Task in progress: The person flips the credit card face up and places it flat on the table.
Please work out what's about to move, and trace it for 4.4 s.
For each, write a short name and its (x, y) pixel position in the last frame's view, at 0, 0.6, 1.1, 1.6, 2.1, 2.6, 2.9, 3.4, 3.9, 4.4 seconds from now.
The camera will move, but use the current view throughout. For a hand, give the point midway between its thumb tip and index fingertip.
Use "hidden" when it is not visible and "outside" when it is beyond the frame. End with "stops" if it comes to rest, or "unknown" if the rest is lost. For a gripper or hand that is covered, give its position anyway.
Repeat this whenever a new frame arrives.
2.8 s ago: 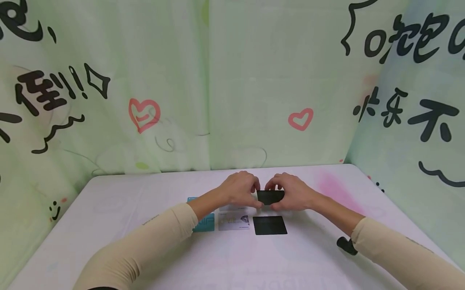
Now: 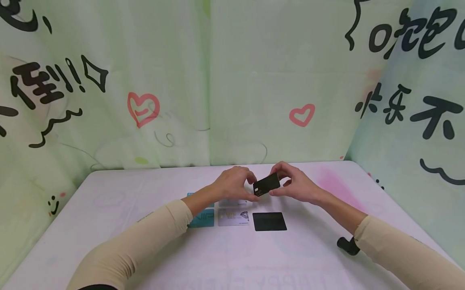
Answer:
black card with chip: (267, 184) (266, 191) (263, 195) stops
left hand: (262, 191) (261, 193) (259, 196) (259, 197) (258, 196) (260, 194) (260, 193) (261, 192) (263, 200) (265, 214)
right hand: (276, 183) (277, 191) (275, 195) (275, 196) (274, 196) (275, 195) (275, 194) (278, 195) (283, 200) (281, 214)

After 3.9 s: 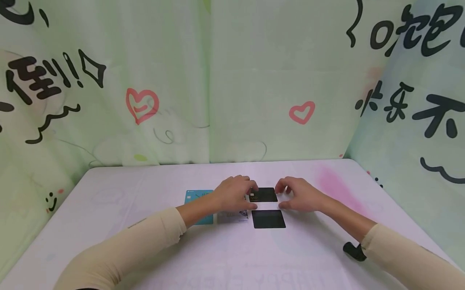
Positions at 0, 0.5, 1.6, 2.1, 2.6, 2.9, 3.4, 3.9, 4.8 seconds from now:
black VIP card: (268, 219) (268, 219) (268, 219) (268, 219) (269, 218) (270, 212) (271, 209) (274, 209) (275, 205)
left hand: (262, 199) (264, 212) (262, 218) (262, 219) (263, 217) (264, 213) (265, 211) (268, 211) (265, 207)
right hand: (283, 199) (280, 212) (284, 216) (283, 217) (284, 216) (284, 212) (284, 208) (279, 208) (278, 205)

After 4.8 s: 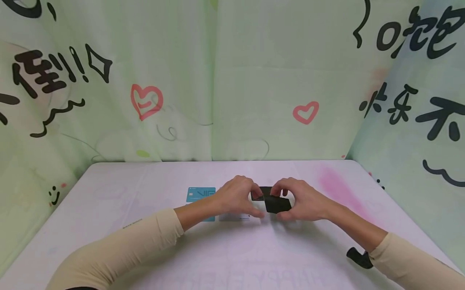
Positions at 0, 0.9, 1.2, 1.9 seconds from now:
black VIP card: (278, 205) (273, 194) (273, 196) (270, 209)
right hand: (280, 204) (281, 191) (282, 194) (281, 209)

